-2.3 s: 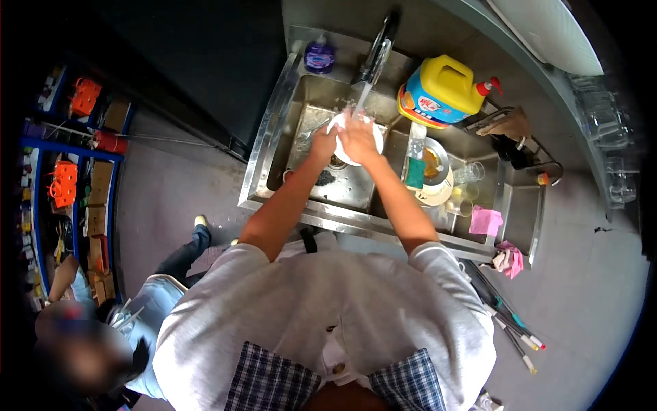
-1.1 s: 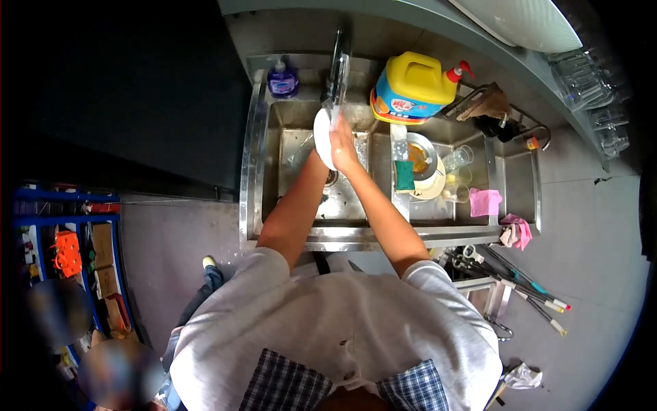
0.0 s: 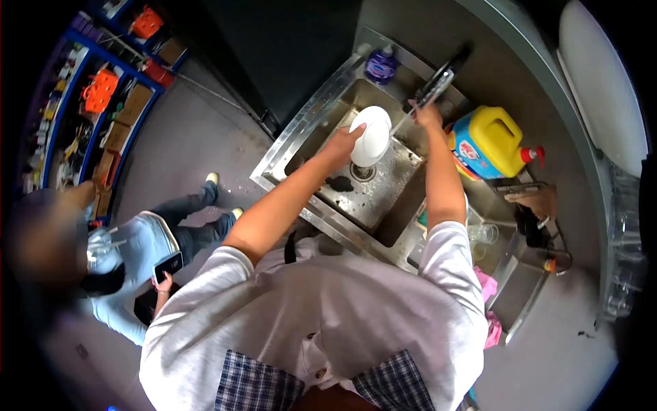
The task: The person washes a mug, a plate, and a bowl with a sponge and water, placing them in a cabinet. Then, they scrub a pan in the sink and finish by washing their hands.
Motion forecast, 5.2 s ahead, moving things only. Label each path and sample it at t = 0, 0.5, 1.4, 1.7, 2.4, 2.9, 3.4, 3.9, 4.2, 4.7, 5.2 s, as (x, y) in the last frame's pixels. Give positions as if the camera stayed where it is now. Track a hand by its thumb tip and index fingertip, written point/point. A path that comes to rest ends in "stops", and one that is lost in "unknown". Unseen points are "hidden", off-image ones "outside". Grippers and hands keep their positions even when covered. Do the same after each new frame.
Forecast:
small white plate: (371, 136) (359, 142) (391, 198) (398, 190) (389, 177) (200, 130) (147, 50) outside outside outside outside
black cabinet door with mesh window: (216, 67) (216, 67) (178, 68) (183, 71) (102, 102) stops
chrome faucet lever: (416, 106) (407, 116) (407, 116) (407, 116) (407, 116) hidden hidden hidden hidden hidden hidden
left hand: (366, 125)/(368, 131) (335, 135)/(355, 137) (249, 134)/(247, 115) (232, 178)/(224, 146) (204, 217)/(209, 218) (199, 117)/(228, 106) (156, 78)/(173, 64) (219, 202)/(218, 200) (200, 198)/(204, 198) (203, 197)/(210, 200) (194, 196)/(202, 198)
right hand: (410, 102)/(413, 108) (381, 147)/(378, 141) (398, 204)/(411, 196) (405, 192)/(413, 181) (396, 175)/(404, 164) (201, 129)/(184, 118) (156, 22)/outside outside outside outside outside

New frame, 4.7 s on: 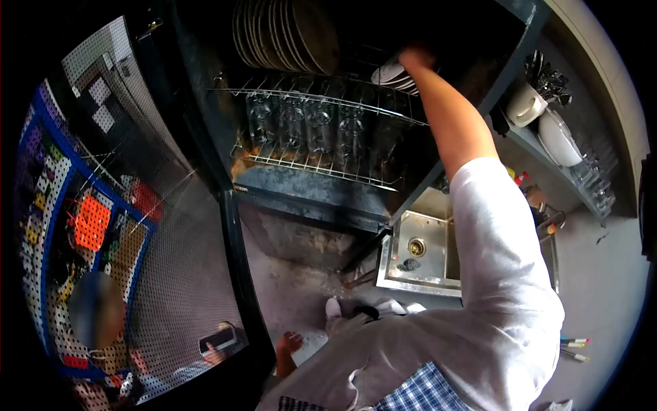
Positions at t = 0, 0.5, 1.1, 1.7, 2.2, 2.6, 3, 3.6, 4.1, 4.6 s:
small white plate: (390, 70) (393, 67) (397, 65) (406, 58) hidden hidden hidden (392, 71) hidden hidden
black cabinet door with mesh window: (139, 231) (139, 231) (139, 231) (139, 231) (139, 231) (139, 231) (139, 231) (139, 231) (139, 231) (119, 243)
left hand: (287, 330)/(295, 330) (280, 332)/(287, 331) (346, 279)/(343, 274) (396, 67)/(392, 58) (401, 76)/(405, 72) (410, 79)/(408, 72) (412, 77)/(409, 70) (384, 74)/(388, 64) (321, 302)/(321, 291) (230, 372)/(218, 366)
right hand: (404, 49)/(410, 43) (406, 46)/(414, 41) (415, 45)/(423, 40) (406, 54)/(415, 51) (408, 54)/(415, 53) (411, 47)/(416, 47) (404, 49)/(407, 49) (391, 52)/(394, 51) (386, 122)/(384, 101) (491, 281)/(486, 272)

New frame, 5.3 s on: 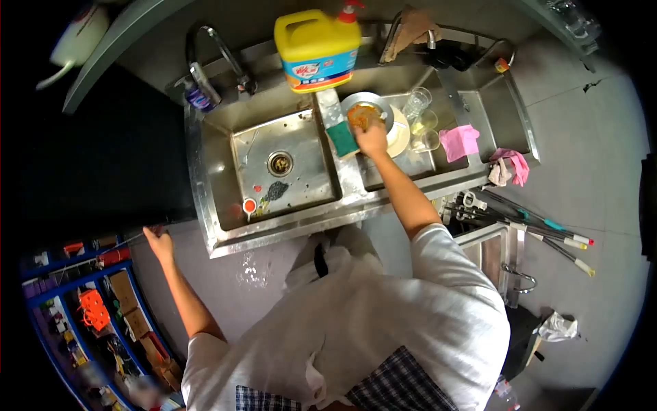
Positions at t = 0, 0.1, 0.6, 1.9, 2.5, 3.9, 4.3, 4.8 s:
black cabinet door with mesh window: (97, 236) (99, 238) (119, 234) stops
metal plate with orange sauce stains: (365, 115) (367, 115) (366, 116) (385, 135) (390, 135) (465, 136) (444, 144) (293, 165)
plain shiny metal plate: hidden hidden hidden hidden hidden (372, 138) (371, 124) (377, 120)
left hand: (161, 230)/(149, 220) (160, 231)/(149, 221) (224, 250)/(217, 235) (353, 147)/(352, 139) (342, 142)/(350, 140) (363, 141)/(366, 146) (381, 140)/(387, 142) (272, 182)/(267, 178)
right hand: (355, 127)/(373, 117) (371, 127)/(379, 127) (381, 124)/(387, 125) (413, 135)/(411, 127) (407, 124)/(412, 113) (491, 156)/(491, 154) (475, 154)/(475, 151) (313, 115)/(314, 114)

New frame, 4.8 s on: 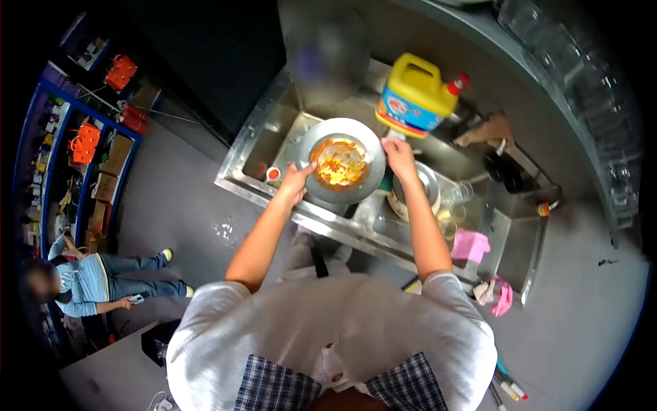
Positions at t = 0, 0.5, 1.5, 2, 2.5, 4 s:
metal plate with orange sauce stains: (341, 161) (312, 131) (326, 134) (316, 135) (321, 140) (316, 141)
left hand: (314, 164)/(311, 160) (298, 137)/(297, 132) (296, 132)/(307, 137) (290, 133)/(301, 138) (293, 137)/(305, 145) (300, 152)/(299, 149)
right hand: (381, 140)/(382, 140) (332, 93)/(333, 89) (308, 137)/(317, 126) (300, 149)/(304, 136) (311, 152)/(315, 139) (336, 101)/(346, 97)

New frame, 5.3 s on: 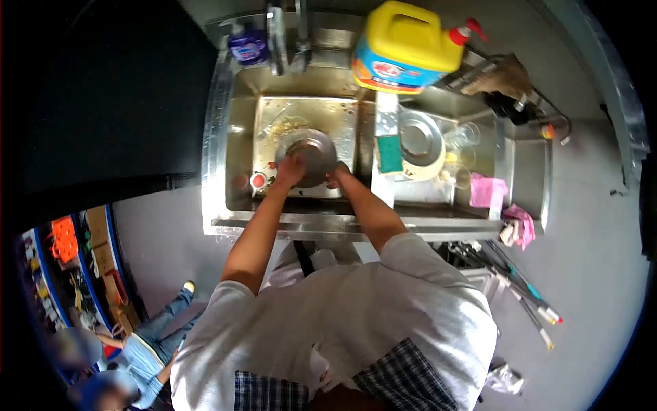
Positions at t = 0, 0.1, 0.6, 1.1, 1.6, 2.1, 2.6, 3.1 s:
green and yellow sponge: (389, 153) (389, 153) (396, 146) (481, 57) (466, 55) (471, 60) (433, 95) (328, 104)
left hand: (305, 162)/(303, 160) (333, 148)/(330, 145) (462, 77)/(450, 73) (496, 13)/(486, 2) (477, 16)/(469, 6) (478, 22)/(471, 11) (467, 133)/(452, 92) (305, 102)/(330, 91)
right hand: (326, 171)/(327, 172) (334, 172)/(334, 172) (398, 148)/(406, 132) (502, 67)/(496, 47) (489, 59)/(488, 45) (493, 68)/(487, 49) (463, 101)/(444, 80) (330, 135)/(320, 109)

